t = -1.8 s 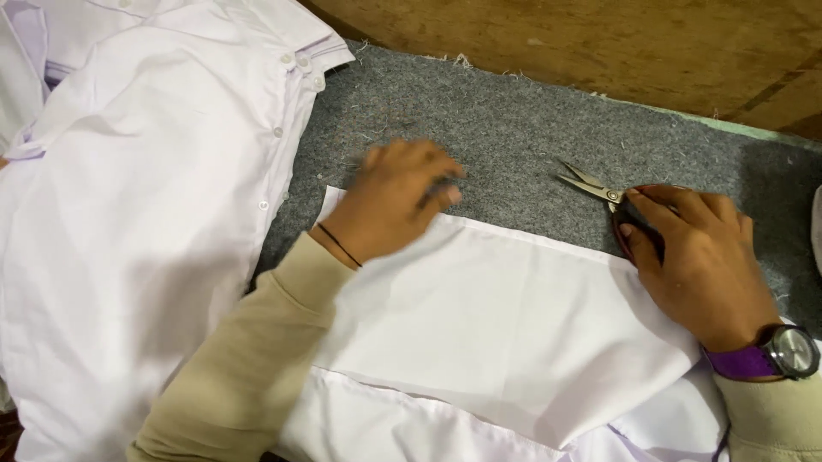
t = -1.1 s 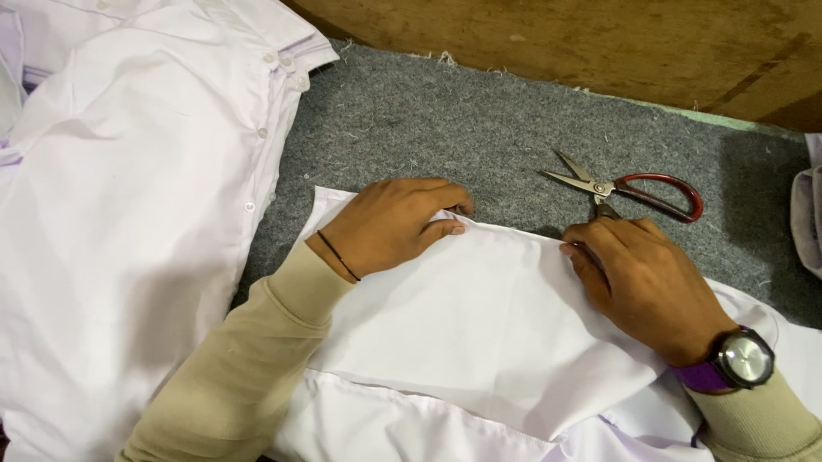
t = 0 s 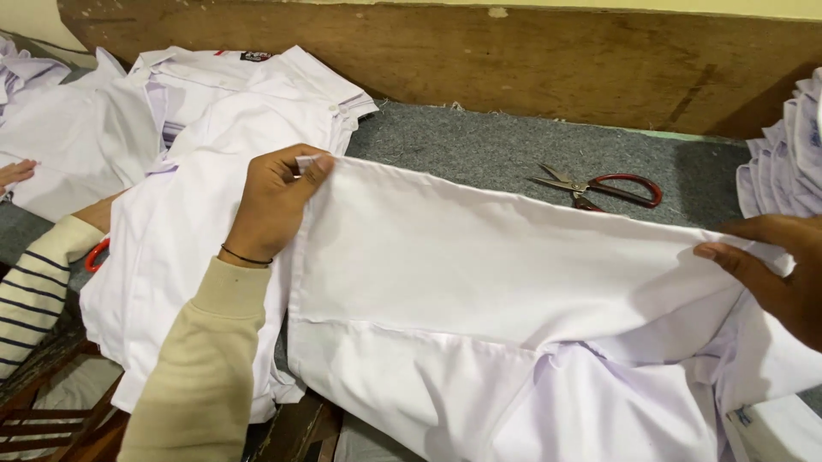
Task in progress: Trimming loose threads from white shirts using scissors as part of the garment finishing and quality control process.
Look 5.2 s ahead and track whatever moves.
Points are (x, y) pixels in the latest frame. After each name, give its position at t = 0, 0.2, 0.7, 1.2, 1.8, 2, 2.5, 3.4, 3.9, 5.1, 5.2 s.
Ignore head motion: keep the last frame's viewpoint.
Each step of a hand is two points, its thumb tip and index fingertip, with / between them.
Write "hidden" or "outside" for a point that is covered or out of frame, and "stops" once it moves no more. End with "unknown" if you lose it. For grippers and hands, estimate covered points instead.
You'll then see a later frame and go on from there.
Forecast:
white shirt with red flag patch: (527, 334) (526, 328) (526, 316) (521, 312) (521, 324) (525, 326) (525, 325) (533, 331) (526, 330) (538, 325) (539, 328)
left hand: (330, 158)/(335, 170) (298, 131)/(308, 149) (312, 128)/(320, 149) (336, 148)/(336, 169) (361, 169)/(362, 181) (364, 178)/(363, 175) (363, 186)/(370, 161) (471, 211)/(474, 199) (465, 214)/(467, 212) (464, 209)/(454, 209) (462, 210)/(450, 207)
right hand: (705, 251)/(725, 235) (738, 240)/(770, 249) (732, 211)/(728, 214) (696, 238)/(696, 241) (696, 249)/(696, 258) (690, 252)/(687, 255) (691, 257)/(687, 254) (691, 257)/(690, 249) (692, 258)/(690, 248) (659, 263)/(659, 248) (654, 266)/(656, 250)

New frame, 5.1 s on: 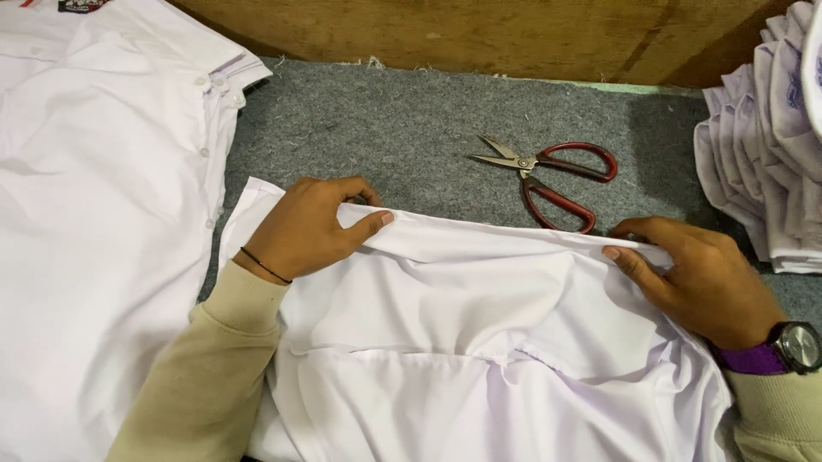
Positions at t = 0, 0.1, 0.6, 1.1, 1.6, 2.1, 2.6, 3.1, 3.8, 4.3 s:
white shirt with red flag patch: (488, 349) (489, 351) (454, 367) (465, 367) (472, 357) stops
left hand: (389, 216)/(378, 212) (386, 217)/(373, 210) (269, 242)/(243, 254) (469, 251)/(477, 231) (480, 247)/(482, 236) (477, 254)/(480, 241) (479, 245)/(482, 241) (468, 243)/(478, 245) (485, 254)/(481, 244) (477, 253)/(476, 242)
right hand: (615, 256)/(614, 235) (610, 259)/(611, 238) (513, 266)/(505, 237) (509, 258)/(501, 236) (523, 256)/(516, 230) (516, 261)/(510, 241) (520, 265)/(516, 235) (525, 277)/(510, 245) (515, 267)/(503, 239) (517, 264)/(522, 250)

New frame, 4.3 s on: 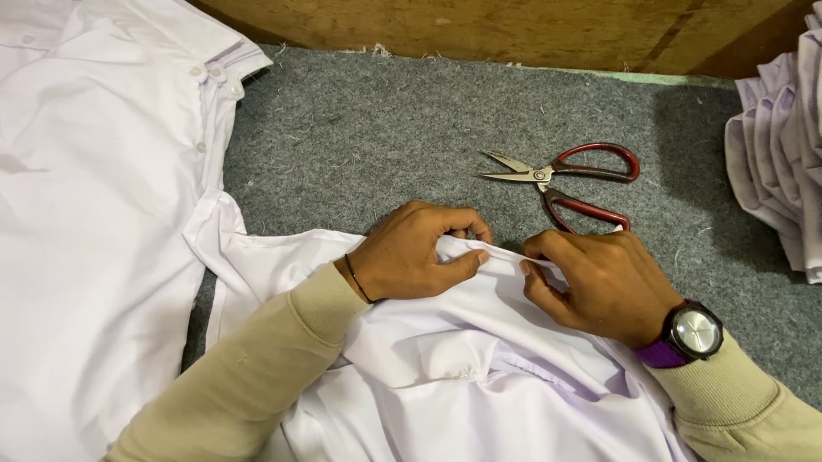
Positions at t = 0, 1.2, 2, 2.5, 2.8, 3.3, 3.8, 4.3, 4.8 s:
left hand: (486, 259)/(485, 247) (487, 260)/(481, 250) (483, 253)/(480, 245) (483, 260)/(483, 251) (486, 263)/(483, 250) (478, 257)/(483, 247) (468, 250)/(472, 241) (461, 243)/(459, 236) (455, 242)/(446, 230)
right hand: (529, 270)/(533, 255) (542, 259)/(539, 248) (538, 276)/(528, 266) (523, 272)/(521, 253) (522, 268)/(529, 260) (530, 268)/(533, 258) (531, 267)/(537, 255) (541, 263)/(543, 251) (538, 267)/(542, 253)

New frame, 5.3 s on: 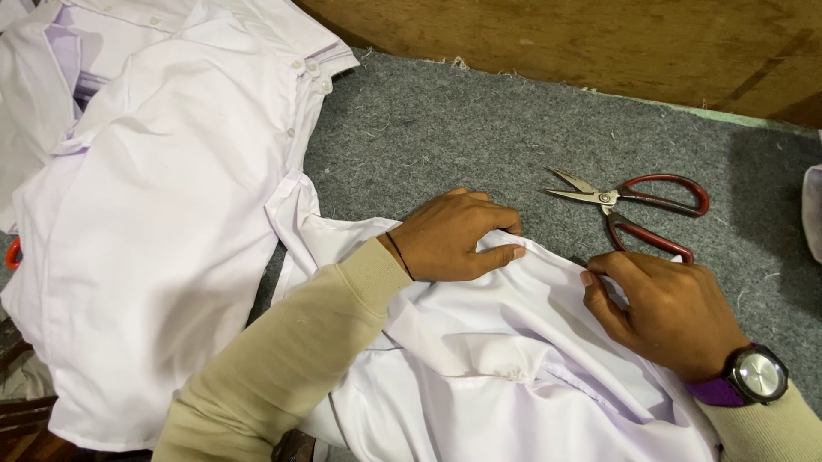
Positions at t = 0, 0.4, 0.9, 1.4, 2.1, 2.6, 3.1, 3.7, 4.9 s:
white shirt with red flag patch: (514, 368) (515, 369) (513, 367) (512, 367) (513, 361) (505, 388) (546, 420) (546, 439) (524, 363)
left hand: (520, 254)/(509, 245) (520, 254)/(509, 246) (520, 255)/(509, 246) (520, 255)/(510, 248) (520, 257)/(513, 246) (382, 337)/(381, 291) unknown
right hand: (591, 284)/(598, 273) (591, 284)/(597, 275) (590, 284)/(596, 272) (590, 286)/(596, 273) (590, 286)/(594, 270) (666, 338)/(694, 262) (631, 432)/(648, 406) (590, 339)/(628, 323) (620, 251)/(637, 240)

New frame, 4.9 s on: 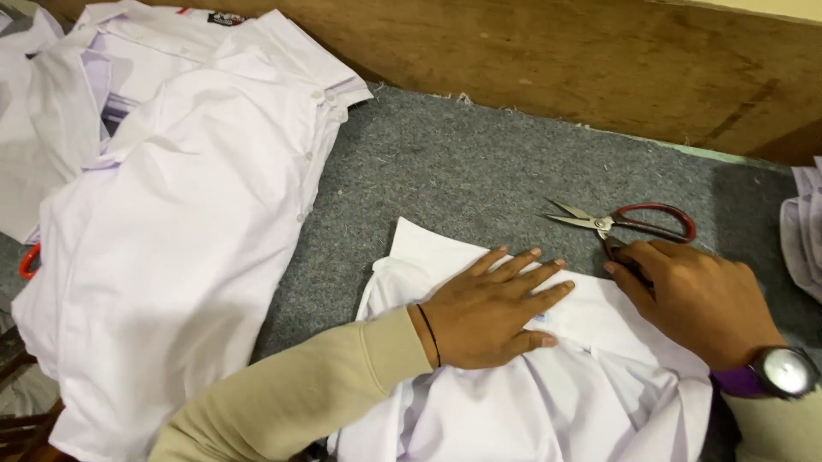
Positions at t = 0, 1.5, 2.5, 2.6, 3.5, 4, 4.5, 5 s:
white shirt with red flag patch: (527, 379) (519, 374) (520, 367) (520, 367) (510, 362) stops
left hand: (552, 341)/(571, 285) (528, 325)/(529, 315) (525, 331)/(533, 316) (523, 331)/(531, 316) (443, 218)/(464, 215) (389, 198)/(416, 197) (456, 234)/(453, 236) (455, 242)/(457, 239)
right hand: (616, 273)/(631, 264) (628, 262)/(644, 255) (628, 264)/(644, 254) (628, 264)/(645, 254) (629, 264)/(644, 257) (631, 265)/(646, 255) (634, 255)/(640, 249) (631, 266)/(643, 254)

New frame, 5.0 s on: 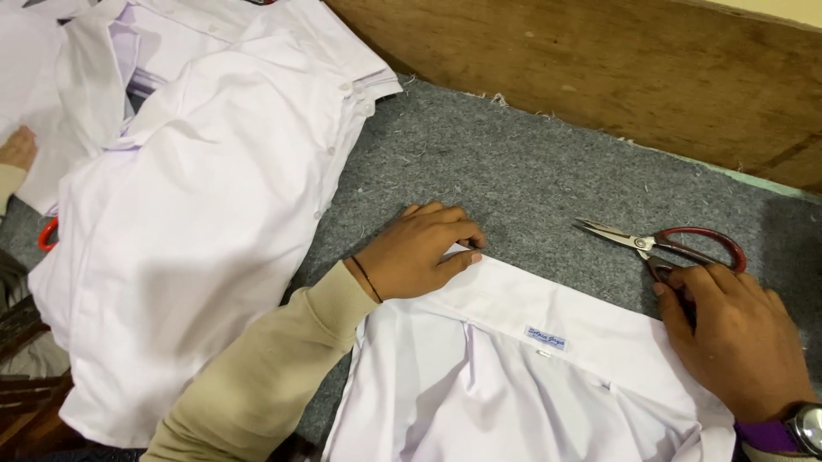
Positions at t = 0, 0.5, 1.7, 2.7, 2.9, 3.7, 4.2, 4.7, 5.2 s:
red-handled scissors: (664, 250) (664, 250) (664, 250) (664, 250) (664, 250) (664, 250) (665, 267) (676, 302) (652, 376)
white shirt with red flag patch: (520, 382) (520, 382) (490, 368) (469, 369) (470, 369) (478, 364) (475, 366) (471, 364) (467, 359)
left hand: (478, 256)/(479, 252) (486, 270)/(482, 254) (486, 243)/(508, 224) (534, 323)/(517, 318) (527, 314)/(528, 313) (525, 310)/(520, 273) (535, 313)/(531, 293) (530, 306)/(542, 280) (526, 310)/(537, 284)
right hand: (664, 298)/(678, 285) (662, 297)/(680, 289) (629, 328)/(629, 296) (573, 362)/(538, 332) (567, 363)/(541, 340) (597, 350)/(582, 313) (668, 303)/(687, 273) (687, 326)/(677, 274) (693, 405)/(606, 356)

